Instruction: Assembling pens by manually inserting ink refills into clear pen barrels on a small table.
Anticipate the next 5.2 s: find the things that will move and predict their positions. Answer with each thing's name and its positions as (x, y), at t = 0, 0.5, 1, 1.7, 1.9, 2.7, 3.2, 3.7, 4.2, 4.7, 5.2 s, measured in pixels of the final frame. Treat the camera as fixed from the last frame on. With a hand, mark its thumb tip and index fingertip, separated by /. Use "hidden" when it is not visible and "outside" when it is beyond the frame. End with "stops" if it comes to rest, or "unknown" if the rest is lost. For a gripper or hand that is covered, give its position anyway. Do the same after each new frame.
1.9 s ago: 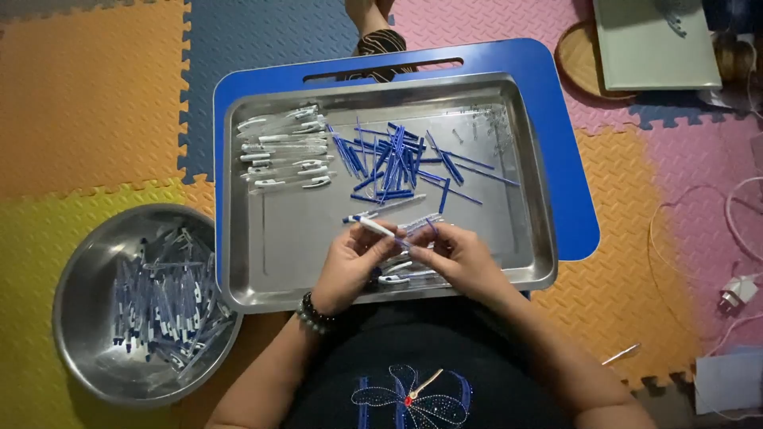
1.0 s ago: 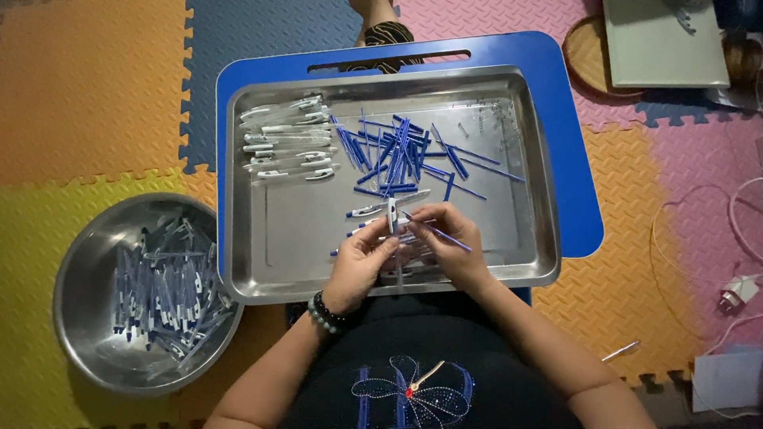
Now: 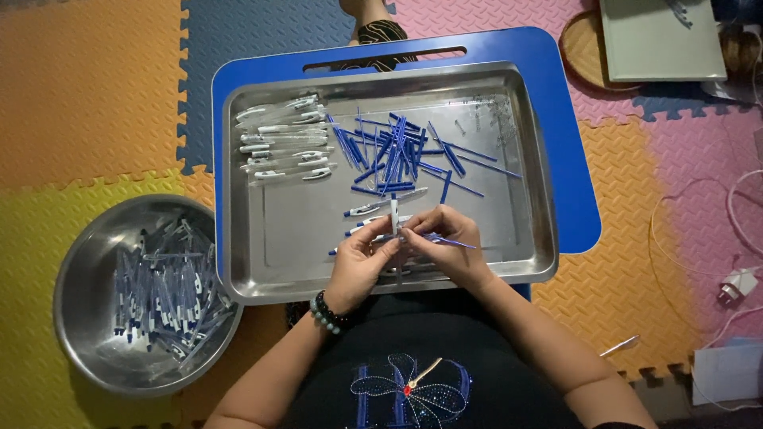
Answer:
clear pen barrel with white clip: (397, 241) (396, 242) (393, 239) (396, 243) (398, 243) (400, 251) (393, 254) (370, 246) (302, 181) (297, 195) (297, 195)
clear pen barrel with white clip: (386, 203) (386, 203) (386, 203) (386, 203) (386, 203) (386, 203) (386, 203) (386, 203) (386, 203) (386, 203) (368, 198)
thin blue ink refill: (446, 242) (438, 252) (446, 191) hidden hidden hidden (423, 201) (447, 171) (474, 137) (506, 97) (444, 165)
left hand: (395, 243)/(390, 215) (398, 243)/(390, 213) (392, 237)/(392, 212) (398, 243)/(399, 216) (398, 244)/(400, 219) (400, 246)/(397, 211) (395, 238)/(395, 210) (375, 222)/(387, 221) (306, 188)/(306, 176) (356, 219)/(358, 204) (349, 184)/(351, 179)
right hand: (402, 235)/(416, 233) (400, 235)/(414, 241) (416, 210)/(427, 159) (397, 196)/(403, 199) (402, 185)/(403, 191) (401, 189)/(403, 200) (423, 165)/(418, 181) (395, 203)/(394, 206) (487, 131)/(488, 119) (502, 103)/(488, 125) (419, 175)/(416, 170)

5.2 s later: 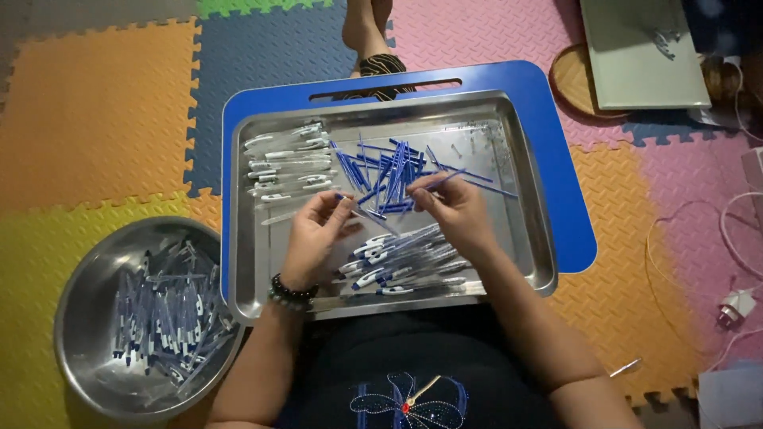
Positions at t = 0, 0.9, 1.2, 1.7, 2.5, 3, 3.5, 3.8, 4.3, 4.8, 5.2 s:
clear pen barrel with white clip: (367, 214) (382, 239) (381, 239) (380, 242) (383, 263) (375, 269) (361, 266) (349, 264) (350, 256) (348, 259) (357, 268)
thin blue ink refill: (439, 182) (412, 207) (412, 210) (402, 232) (426, 192) (462, 171) (435, 194) (420, 208) (395, 229) (393, 230) (441, 179)
blue refill with plunger: hidden hidden hidden hidden (401, 223) (419, 200) hidden hidden hidden hidden hidden
left hand: (349, 201)/(351, 196) (373, 215)/(375, 204) (375, 215)/(376, 204) (378, 216)/(375, 207) (391, 236)/(395, 230) (388, 236)/(393, 218) (381, 233)/(385, 222) (379, 231)/(383, 224) (375, 231)/(382, 223) (367, 231)/(378, 222) (384, 233)/(386, 226)
right hand: (415, 192)/(413, 187) (386, 227)/(394, 212) (385, 229)/(391, 218) (384, 232)/(382, 224) (409, 194)/(407, 199) (437, 178)/(435, 170) (412, 196)/(408, 203) (406, 207)/(398, 215) (400, 210)/(398, 221) (395, 217)/(388, 223) (393, 226)/(390, 228)

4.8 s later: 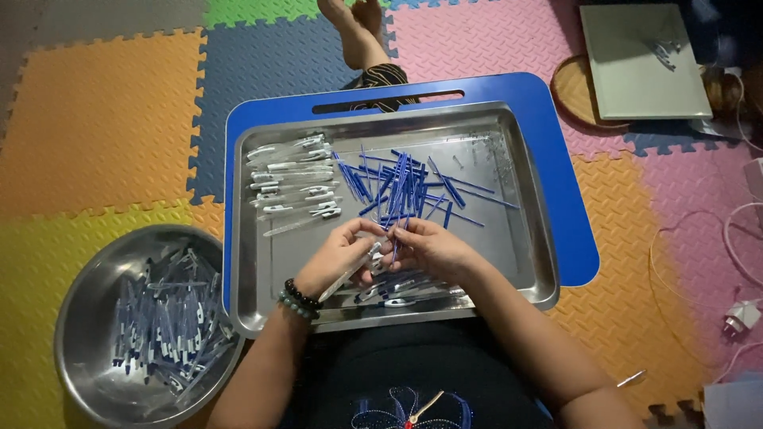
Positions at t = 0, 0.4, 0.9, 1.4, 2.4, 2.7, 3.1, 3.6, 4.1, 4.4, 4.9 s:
clear pen barrel with white clip: (351, 272) (357, 283) (316, 232) (294, 245) stops
clear pen barrel with white clip: hidden hidden hidden hidden (383, 238) (384, 242) (385, 246) (384, 247) (386, 248) (381, 250) (389, 269)
thin blue ink refill: (395, 241) (443, 190) (502, 128) (487, 144) (453, 180) (431, 212) (421, 224) (419, 228) (414, 252) (421, 213) hidden
left hand: (369, 243)/(380, 233) (386, 244)/(388, 237) (335, 229)/(339, 215) (357, 249)/(358, 244) (379, 229)/(374, 214) (371, 213)/(380, 206) (371, 220)/(383, 210) (372, 218)/(383, 209) (379, 224)/(384, 210) (371, 222)/(378, 209) (392, 240)/(398, 230)
right hand: (397, 228)/(390, 233) (395, 237)/(392, 239) (485, 156)/(480, 155) (448, 180)/(435, 166) (426, 196)/(422, 198) (394, 223)/(398, 217) (388, 237)/(393, 225) (388, 240)/(393, 231) (382, 240)/(382, 238) (398, 223)/(407, 202) (409, 216)/(407, 220)

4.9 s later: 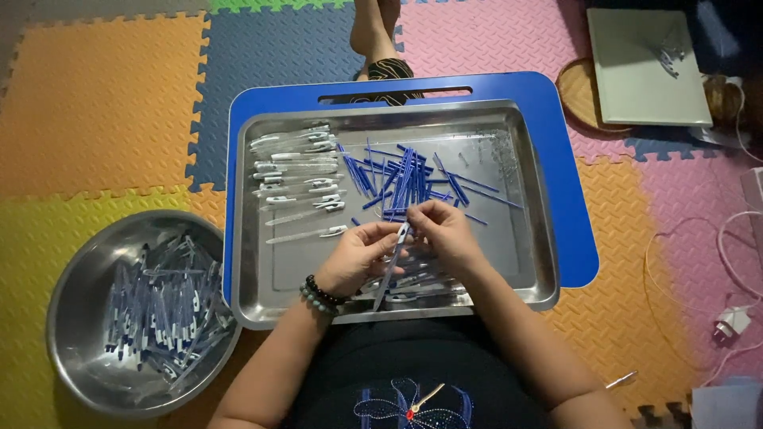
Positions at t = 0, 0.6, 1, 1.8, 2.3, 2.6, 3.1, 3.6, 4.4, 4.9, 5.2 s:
clear pen barrel with white clip: (391, 265) (382, 270) (380, 267) (371, 251) (315, 199) (297, 201) (300, 210) stops
thin blue ink refill: hidden hidden hidden hidden (505, 147) (520, 147) (478, 171) (454, 193) (432, 219) stops
blue refill with plunger: (404, 224) (435, 208) hidden hidden hidden hidden hidden hidden hidden hidden hidden
left hand: (395, 236)/(401, 226) (390, 238)/(402, 221) (387, 235)/(398, 219) (385, 223)/(393, 226) (320, 204)/(329, 187) (325, 215)/(336, 201) (381, 266)/(380, 252) (380, 261)/(383, 255) (388, 202)/(387, 202) (383, 207)/(386, 201) (386, 208)/(386, 201)
right hand: (413, 212)/(411, 216) (471, 176)/(462, 178) (412, 211)/(407, 216) (406, 220)/(410, 217) (487, 164)/(501, 150) (497, 150)/(510, 147) (474, 165)/(463, 180) (441, 190)/(440, 185) (395, 230)/(401, 219) stops

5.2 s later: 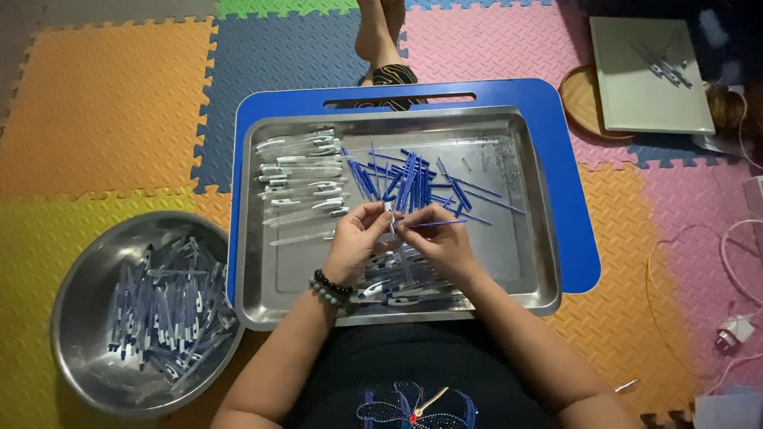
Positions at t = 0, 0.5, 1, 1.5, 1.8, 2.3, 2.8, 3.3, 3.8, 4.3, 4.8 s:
clear pen barrel with white clip: (397, 240) (397, 241) (397, 247) (403, 263) (401, 266) (396, 271) (384, 270) (383, 248) (325, 200) (296, 210) (300, 211)
thin blue ink refill: (434, 223) (424, 235) (419, 214) hidden hidden hidden hidden (413, 234) (467, 183) (525, 158) (481, 172)
blue refill with plunger: hidden hidden hidden hidden (414, 223) (448, 203) hidden hidden hidden hidden hidden
left hand: (389, 211)/(388, 203) (394, 213)/(388, 209) (393, 212)/(394, 208) (413, 232)/(412, 225) (414, 233)/(413, 227) (407, 236)/(416, 221) (401, 226)/(408, 223) (397, 225)/(399, 230) (342, 200)/(342, 186) (341, 229)/(349, 219) (382, 255)/(380, 248)
right hand: (398, 235)/(405, 223) (397, 235)/(405, 229) (414, 219)/(435, 178) (417, 210)/(415, 216) (418, 208)/(415, 215) (485, 173)/(478, 176) (428, 204)/(421, 212) (421, 213)/(418, 222) (484, 172)/(482, 178) (519, 154)/(526, 157) (477, 175)/(470, 179)

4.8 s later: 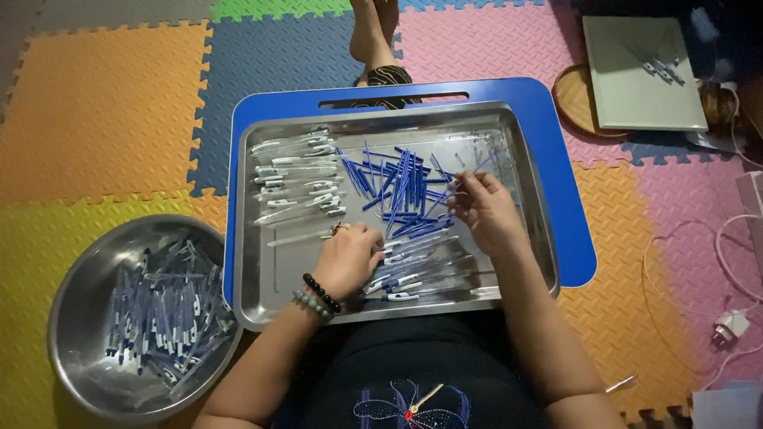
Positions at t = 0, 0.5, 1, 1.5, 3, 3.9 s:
clear pen barrel with white clip: hidden (402, 236) (384, 233) (395, 243) (393, 250) (385, 270)
thin blue ink refill: (475, 170) (453, 191) (439, 211) (431, 217) (423, 209) hidden
left hand: (378, 254)/(376, 248) (392, 243)/(391, 226) (367, 198)/(369, 194) (385, 213)/(385, 208) (392, 218)/(393, 215) (397, 240)/(406, 224)
right hand: (470, 174)/(464, 177) (427, 202)/(428, 195) (405, 222)/(412, 210) (399, 235)/(404, 221) (413, 212)/(432, 173) (486, 167)/(476, 167)

